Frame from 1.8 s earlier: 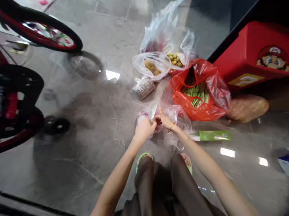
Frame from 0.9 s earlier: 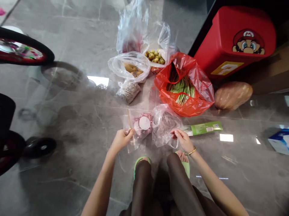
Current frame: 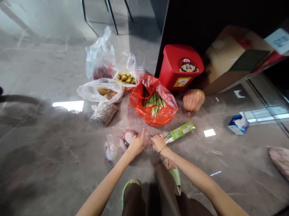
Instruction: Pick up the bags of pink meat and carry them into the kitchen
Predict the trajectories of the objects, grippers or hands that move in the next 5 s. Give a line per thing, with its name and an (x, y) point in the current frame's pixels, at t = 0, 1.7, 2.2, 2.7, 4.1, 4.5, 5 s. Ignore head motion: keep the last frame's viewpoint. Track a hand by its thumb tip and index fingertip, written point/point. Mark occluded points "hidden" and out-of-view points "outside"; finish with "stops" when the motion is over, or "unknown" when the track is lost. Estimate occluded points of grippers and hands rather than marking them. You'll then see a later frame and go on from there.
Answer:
thin clear plastic bag: (150, 144) outside hidden hidden hidden hidden hidden
red plastic bag of long beans: (154, 102) (154, 102) (154, 102) (156, 99) (172, 103) stops
left hand: (145, 144)/(146, 129) outside outside (175, 123)/(165, 108) (162, 135)/(159, 128) (186, 130)/(177, 116) (208, 130)/(206, 119)

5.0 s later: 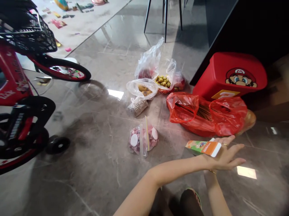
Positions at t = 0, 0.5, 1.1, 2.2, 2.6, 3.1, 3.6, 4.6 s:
zip bag of pink meat with white label: (135, 140) (135, 140) (135, 140) (135, 140) (135, 140) (139, 147) (137, 148) (143, 147)
zip bag of pink meat with white label: (152, 136) (152, 136) (152, 136) (152, 136) (152, 136) (152, 136) (152, 136) (152, 160)
small knotted bag of brownish food: (139, 107) (140, 107) (109, 134) (137, 146) (119, 158) (119, 158) (114, 169) (131, 161)
left hand: (250, 165)/(251, 150) (140, 98)/(133, 97) (123, 123)/(125, 123) (145, 133)/(142, 136) (142, 146)/(139, 151) (143, 163)/(138, 161) (121, 167)/(117, 172) (151, 169)/(141, 168)

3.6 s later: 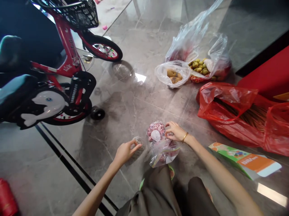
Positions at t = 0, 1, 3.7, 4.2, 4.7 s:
zip bag of pink meat with white label: (156, 133) (164, 136) hidden hidden hidden
zip bag of pink meat with white label: (165, 155) (170, 149) hidden hidden hidden
small knotted bag of brownish food: (137, 146) (151, 143) hidden hidden hidden
left hand: (142, 146)/(138, 148) (168, 156)/(158, 151) unknown
right hand: (167, 137)/(165, 137) (184, 139)/(181, 134) unknown

